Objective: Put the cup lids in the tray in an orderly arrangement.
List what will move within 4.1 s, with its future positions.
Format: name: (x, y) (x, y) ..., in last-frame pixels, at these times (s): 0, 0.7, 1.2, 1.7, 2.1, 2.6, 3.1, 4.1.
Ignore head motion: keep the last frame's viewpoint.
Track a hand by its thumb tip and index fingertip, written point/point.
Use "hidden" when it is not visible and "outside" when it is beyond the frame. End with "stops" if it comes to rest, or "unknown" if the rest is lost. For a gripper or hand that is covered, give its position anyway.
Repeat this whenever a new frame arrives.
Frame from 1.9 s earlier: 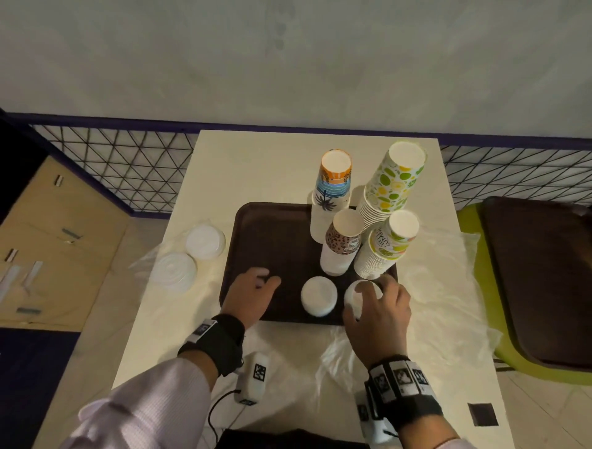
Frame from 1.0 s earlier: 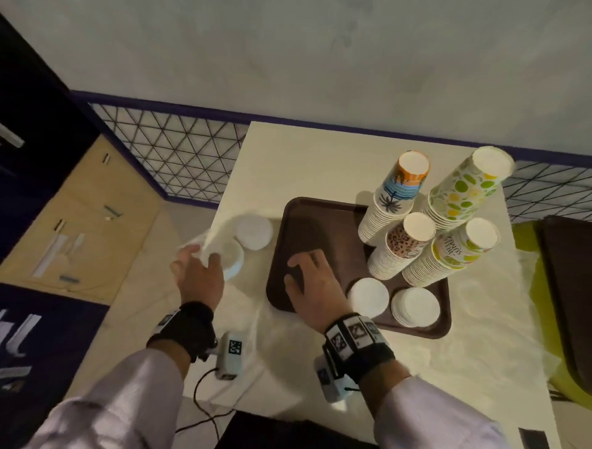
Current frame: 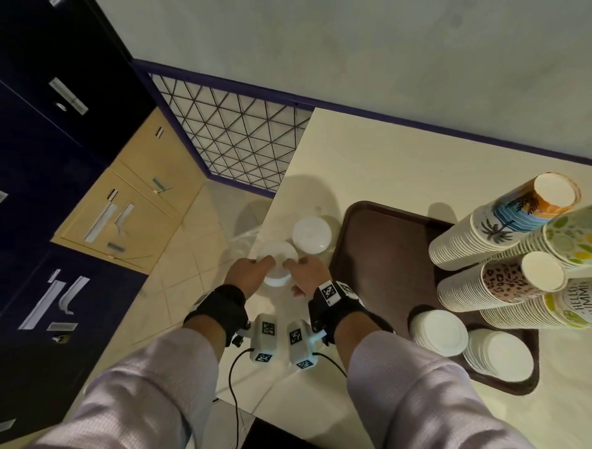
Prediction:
stack of white cup lids: (278, 262) (309, 296) (377, 311) (381, 309) (381, 310) (402, 322) (410, 320) (410, 320)
stack of small white cup lids: (500, 355) (500, 355) (500, 355) (500, 355) (495, 352) (483, 348) (499, 348) (515, 358)
stack of small white cup lids: (439, 332) (439, 332) (439, 332) (441, 334) (448, 337) (448, 337) (451, 332) (463, 338)
left hand: (273, 260)/(272, 272) (315, 289)/(305, 280) (384, 308)/(366, 294) (382, 304)/(364, 282) (383, 307)/(359, 289) (442, 337)/(435, 303) (464, 356)/(450, 305) (480, 366)/(462, 309)
right hand: (284, 264)/(288, 274) (321, 292)/(328, 297) (386, 301)/(391, 304) (467, 349)/(470, 337) (478, 366)/(516, 344) (474, 365)/(493, 333) (492, 362)/(504, 337) (517, 389)/(521, 358)

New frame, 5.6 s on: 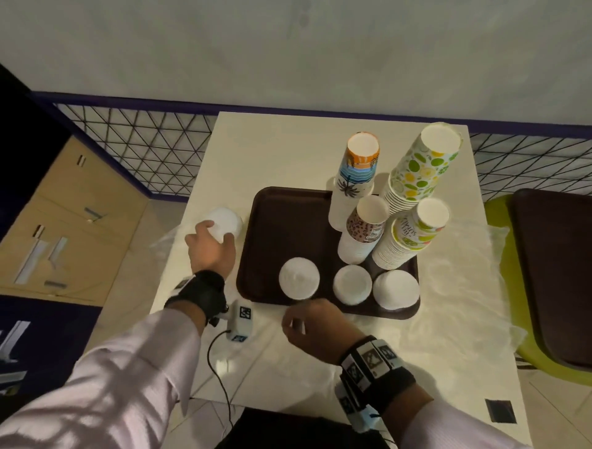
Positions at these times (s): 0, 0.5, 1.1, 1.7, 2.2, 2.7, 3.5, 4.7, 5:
stack of white cup lids: (223, 225) (228, 223) (227, 227) (216, 228) (250, 248) (245, 266) (272, 275) stops
left hand: (228, 234)/(214, 225) (235, 244)/(225, 208) (240, 245)/(225, 212) (228, 241)/(210, 202) (262, 280)/(251, 220) (241, 243)/(247, 238) (275, 260)/(268, 251) (281, 299)/(276, 259) (282, 297)/(277, 256)
right hand: (285, 326)/(283, 329) (277, 315)/(276, 323) (271, 309)/(268, 315) (253, 254)/(258, 245) (239, 250)/(252, 232) (250, 255)/(262, 245) (289, 290)/(293, 265) (293, 301)/(299, 260) (294, 301)/(297, 259)

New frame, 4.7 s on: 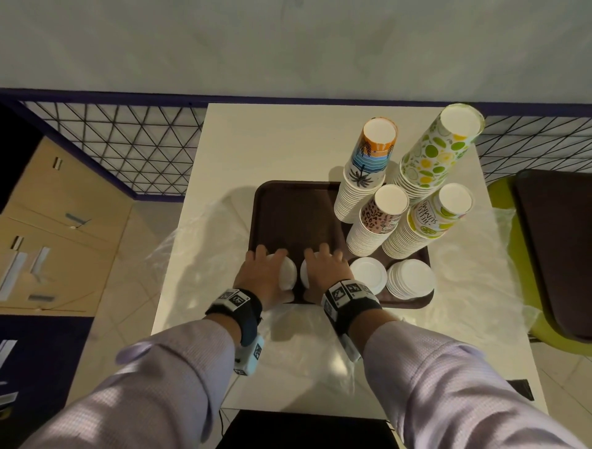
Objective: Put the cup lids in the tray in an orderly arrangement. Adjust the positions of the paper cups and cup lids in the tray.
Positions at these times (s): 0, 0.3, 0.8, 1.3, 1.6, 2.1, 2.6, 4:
left hand: (294, 297)/(285, 256) (294, 295)/(285, 253) (295, 290)/(274, 241) (367, 304)/(366, 273) (373, 298)/(369, 275) (373, 295)/(367, 274) (376, 297)/(365, 272) (384, 165)/(388, 106)
right hand: (307, 298)/(309, 255) (308, 298)/(307, 254) (316, 287)/(327, 249) (432, 278)/(441, 265) (402, 276)/(417, 264) (400, 274)/(415, 262) (399, 273)/(416, 261) (469, 132)/(473, 88)

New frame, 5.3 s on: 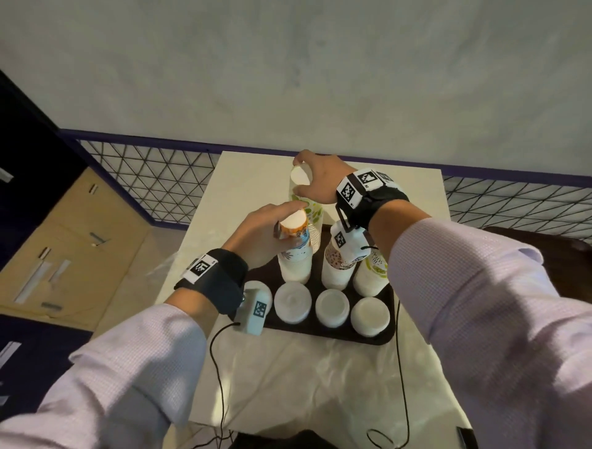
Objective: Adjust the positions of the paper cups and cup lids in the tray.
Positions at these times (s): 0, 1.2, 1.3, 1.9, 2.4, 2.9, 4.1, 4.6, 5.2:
tall stack of green citrus-print cups: (306, 206) (281, 206) (272, 211) (257, 221) (257, 217) stops
stack of orange and blue palm-print cups: (295, 245) (291, 245) (290, 245) (295, 230) (294, 229) (301, 219) stops
stack of leopard-print cups: (339, 262) (339, 262) (339, 262) (339, 262) (339, 262) (339, 262) (345, 260) (349, 261) (366, 264)
stack of lettered yellow-green cups: (374, 271) (374, 271) (374, 271) (374, 271) (374, 271) (374, 271) (365, 229) (366, 222) (366, 222)
left hand: (296, 242)/(301, 204) (292, 195)/(298, 158) (282, 197)/(288, 160) (262, 206)/(267, 167) (265, 215)/(264, 168) (261, 171)/(250, 142) (348, 266)/(359, 238) (349, 263)/(361, 234) (356, 212)/(380, 178)
right hand: (294, 189)/(297, 161) (300, 229)/(291, 196) (285, 233)/(284, 194) (289, 219)/(292, 193) (288, 215)/(295, 191) (341, 178)/(359, 161) (364, 225)/(365, 197) (388, 235)/(388, 197) (357, 262)/(374, 237)

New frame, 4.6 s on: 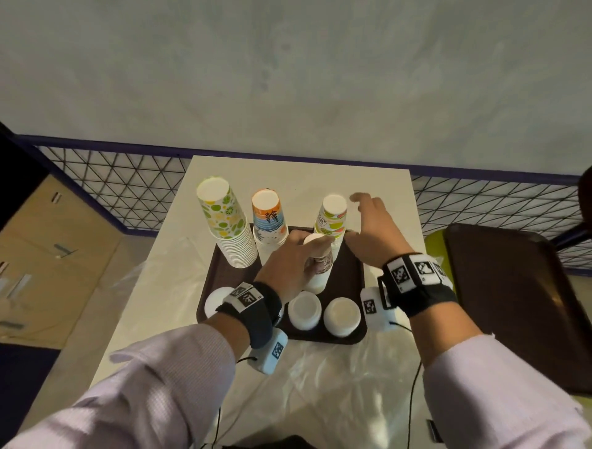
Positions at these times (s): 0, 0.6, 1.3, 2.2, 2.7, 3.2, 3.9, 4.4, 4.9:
stack of orange and blue palm-print cups: (269, 226) (269, 226) (269, 226) (269, 226) (269, 226) (269, 226) (276, 233) (275, 239) (274, 239)
stack of leopard-print cups: (317, 263) (335, 266) (353, 260) (350, 247) (349, 249) (349, 250) (333, 253) stops
stack of lettered yellow-green cups: (330, 225) (330, 225) (322, 237) (317, 245) (317, 247) (318, 248) (310, 251) stops
left hand: (317, 265)/(328, 235) (320, 214)/(341, 180) (329, 224)/(335, 195) (324, 245)/(318, 215) (323, 246)/(318, 219) (331, 242)/(318, 187) (287, 225)/(282, 183) (283, 228)/(287, 187) (291, 212)/(274, 159)
right hand: (353, 235)/(352, 199) (324, 263)/(341, 238) (344, 256)/(361, 237) (343, 251)/(357, 228) (340, 251)/(357, 232) (344, 264)/(364, 235) (301, 237)/(302, 211) stops

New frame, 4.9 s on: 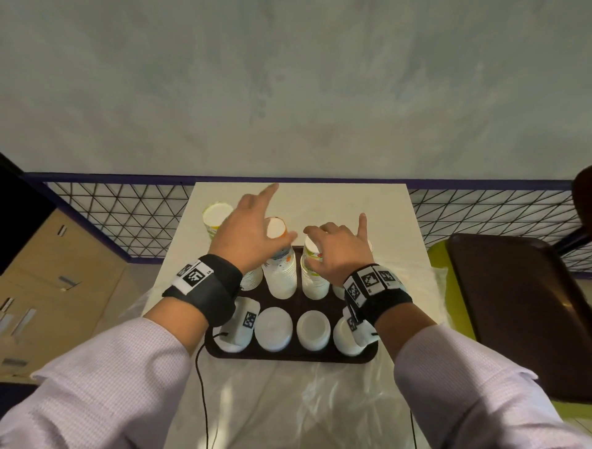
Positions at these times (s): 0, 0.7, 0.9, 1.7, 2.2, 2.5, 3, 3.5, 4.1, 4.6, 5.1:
stack of white cup lids: (274, 329) (274, 329) (274, 329) (274, 329) (267, 329) (271, 327) (275, 325) (279, 318) stops
stack of white cup lids: (231, 334) (231, 334) (231, 334) (231, 334) (229, 331) (231, 330) (236, 327) (236, 319) stops
tall stack of green citrus-print cups: (228, 240) (235, 247) stops
stack of lettered yellow-green cups: (314, 268) (299, 270) stops
left hand: (294, 232)/(275, 183) (238, 238)/(218, 202) (236, 244)/(218, 207) (213, 252)/(172, 216) (222, 338)/(216, 313) (226, 332)/(219, 306) (226, 332)/(225, 309) (229, 325)/(227, 303) (235, 324)/(215, 296) (244, 334)/(237, 309) (245, 336)/(237, 309)
right hand: (305, 255)/(306, 227) (265, 245)/(263, 215) (268, 244)/(266, 215) (258, 247)/(262, 208) (260, 347)/(254, 330) (261, 343)/(258, 316) (268, 346)/(262, 322) (272, 333)/(267, 309) (266, 328)/(265, 306) (268, 335)/(268, 316) (270, 329)/(267, 312)

